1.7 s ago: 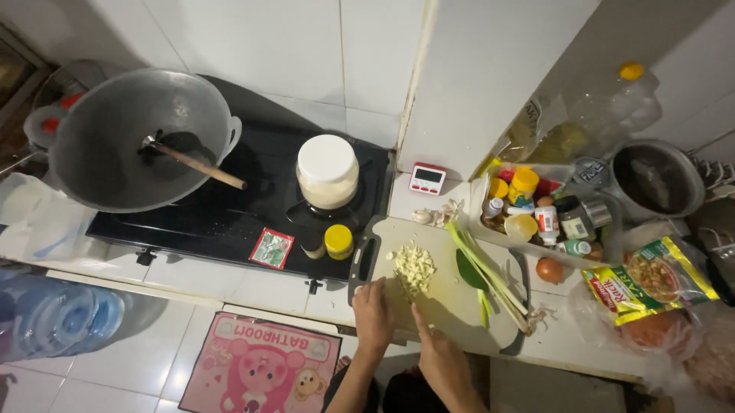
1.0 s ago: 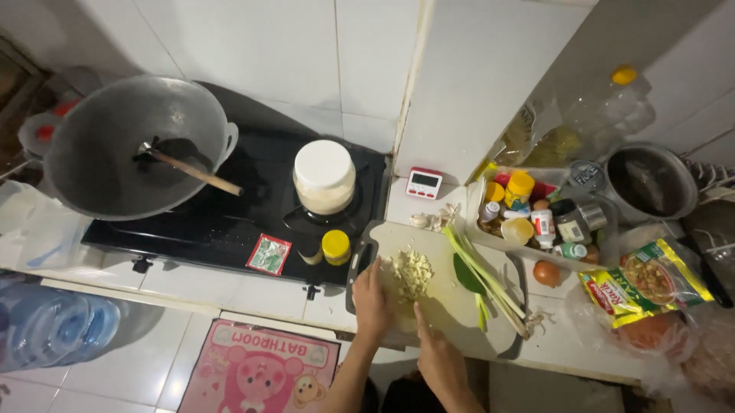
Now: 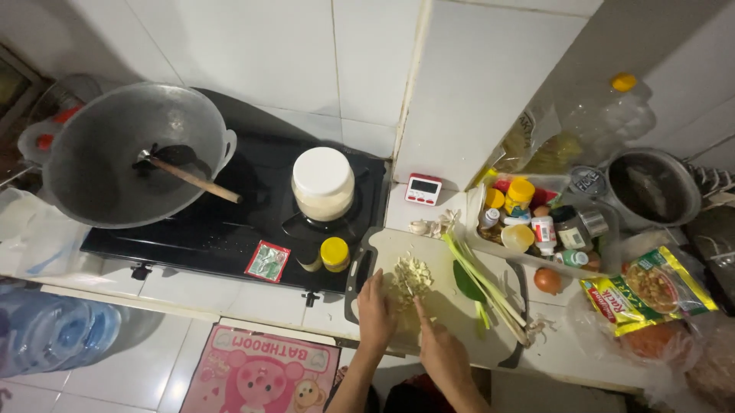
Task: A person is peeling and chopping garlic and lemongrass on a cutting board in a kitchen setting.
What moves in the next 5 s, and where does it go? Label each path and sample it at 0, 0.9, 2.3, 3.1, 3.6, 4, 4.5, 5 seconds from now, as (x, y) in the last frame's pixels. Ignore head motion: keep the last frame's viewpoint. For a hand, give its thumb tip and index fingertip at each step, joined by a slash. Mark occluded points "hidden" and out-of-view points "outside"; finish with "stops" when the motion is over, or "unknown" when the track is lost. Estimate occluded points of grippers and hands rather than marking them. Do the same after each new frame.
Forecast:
kitchen knife: (415, 296) (421, 294) (413, 294) (429, 286) (431, 287) (430, 290) (425, 289) (419, 291)
left hand: (384, 298)/(381, 272) (382, 304)/(382, 276) (384, 303)/(383, 276) (386, 301)/(383, 272) (402, 275)/(404, 241) (395, 311)/(389, 274) (407, 291)/(411, 270) (389, 296)/(393, 282)
right hand: (424, 337)/(419, 297) (433, 335)/(424, 294) (426, 334)/(414, 294) (433, 321)/(432, 286) (434, 323)/(435, 287) (441, 330)/(434, 291) (435, 320)/(429, 289) (429, 332)/(421, 293)

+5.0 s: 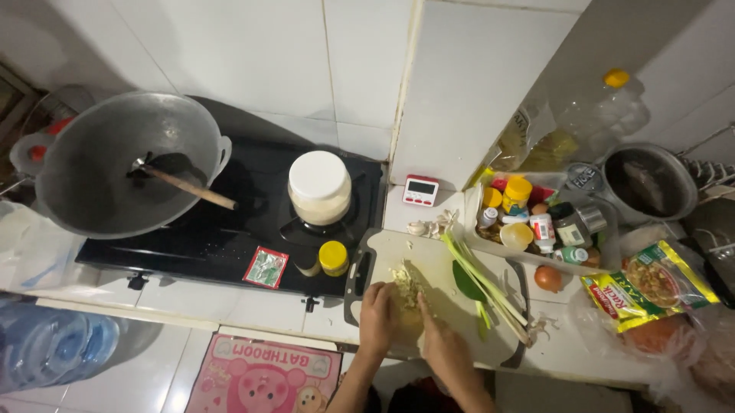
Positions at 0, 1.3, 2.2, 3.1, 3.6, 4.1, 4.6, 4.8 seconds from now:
left hand: (390, 299)/(393, 284) (418, 320)/(404, 274) (393, 294)/(389, 279) (393, 305)/(389, 279) (408, 312)/(392, 272) (395, 299)/(386, 277) (403, 299)/(398, 282) (402, 300)/(396, 281)
right hand: (431, 334)/(421, 295) (424, 326)/(422, 295) (416, 339)/(412, 305) (422, 338)/(412, 301) (429, 343)/(420, 301) (440, 340)/(426, 295) (430, 331)/(426, 295) (426, 340)/(419, 300)

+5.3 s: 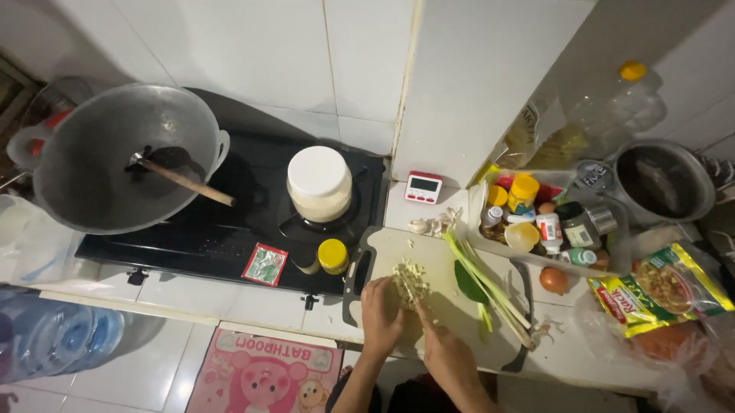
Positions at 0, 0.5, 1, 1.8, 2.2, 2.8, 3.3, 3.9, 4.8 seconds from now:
kitchen knife: (416, 298) (417, 296) (423, 293) (415, 300) (432, 302) (446, 303) (439, 316) (443, 309) (427, 319)
left hand: (401, 301)/(393, 278) (403, 300)/(392, 281) (399, 302)/(390, 278) (385, 301)/(369, 276) (425, 330)/(437, 304) (437, 327)/(449, 302) (419, 304)/(423, 274) (434, 327)/(442, 296) (359, 284)/(406, 278)
right hand: (431, 340)/(418, 299) (426, 332)/(420, 295) (429, 325)/(426, 289) (429, 331)/(420, 300) (439, 314)/(446, 287) (451, 314)/(458, 288) (445, 327)/(454, 300) (450, 326)/(453, 304) (449, 338)/(443, 351)

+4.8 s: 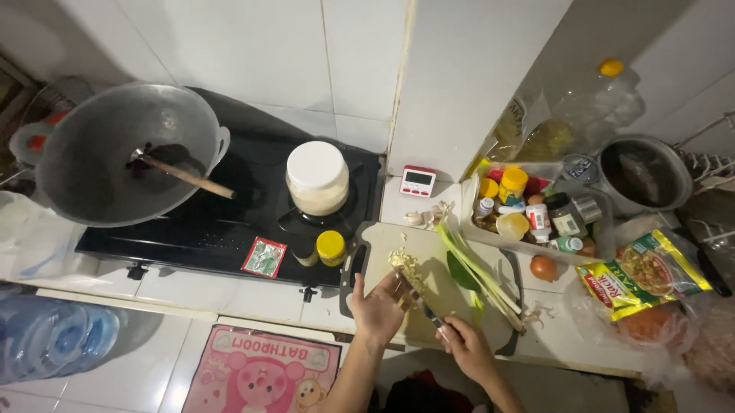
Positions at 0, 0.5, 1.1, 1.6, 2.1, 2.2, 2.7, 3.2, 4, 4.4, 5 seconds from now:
kitchen knife: (424, 307) (447, 291) (446, 283) (429, 305) (429, 301) (421, 310) (405, 299) (414, 291) (409, 298) (406, 296) (411, 292)
left hand: (358, 273)/(403, 267) (382, 279)/(406, 280) (383, 284)/(385, 273) (419, 305)/(393, 260) (394, 276)/(395, 255) (378, 282)/(378, 260) (375, 298)/(376, 275) (379, 291)/(379, 266) (384, 282)/(374, 266) (388, 287)/(380, 267) (370, 292)/(370, 266)
right hand: (445, 325)/(439, 338) (452, 307)/(450, 304) (461, 300)/(460, 292) (437, 321)/(435, 321) (436, 315)/(438, 300) (438, 335)/(428, 305) (417, 326)/(411, 297) (426, 329)/(419, 294) (426, 346)/(413, 303) (419, 339)/(410, 297) (427, 337)/(413, 296)

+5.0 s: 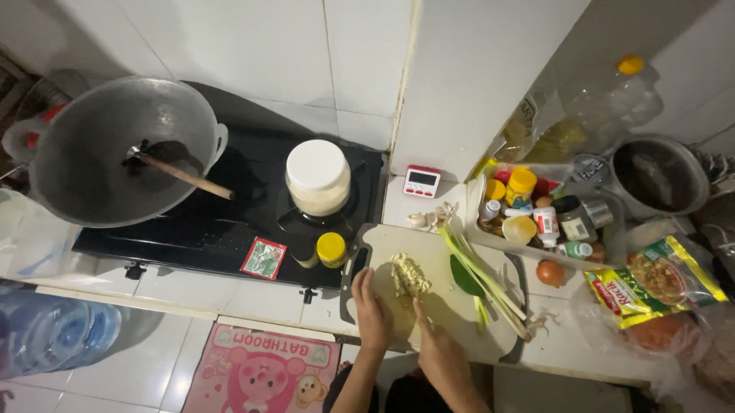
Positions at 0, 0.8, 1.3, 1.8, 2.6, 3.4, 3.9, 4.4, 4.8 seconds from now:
kitchen knife: (413, 297) (413, 300) (419, 295) (417, 290) (418, 296) (415, 293) (423, 288) stops
right hand: (429, 344)/(415, 302) (427, 345)/(416, 306) (433, 337)/(420, 296) (430, 339)/(422, 294) (432, 338)/(421, 296) (427, 336)/(415, 298) (435, 333)/(423, 291) (434, 330)/(423, 285) (428, 328)/(417, 290)

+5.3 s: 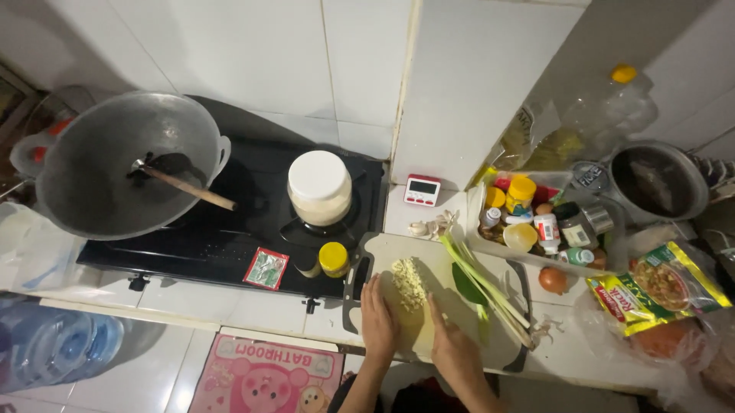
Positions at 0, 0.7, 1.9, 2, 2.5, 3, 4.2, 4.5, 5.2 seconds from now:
kitchen knife: (428, 293) (424, 294) (429, 292) (426, 295) (427, 294) (420, 289) (420, 294) (410, 304) (408, 303)
right hand: (442, 338)/(431, 296) (435, 344)/(424, 299) (440, 340)/(432, 297) (438, 343)/(428, 300) (435, 336)/(427, 296) (429, 328)/(422, 289) (430, 331)/(421, 292) (422, 347)/(410, 308) (421, 344)/(410, 305)

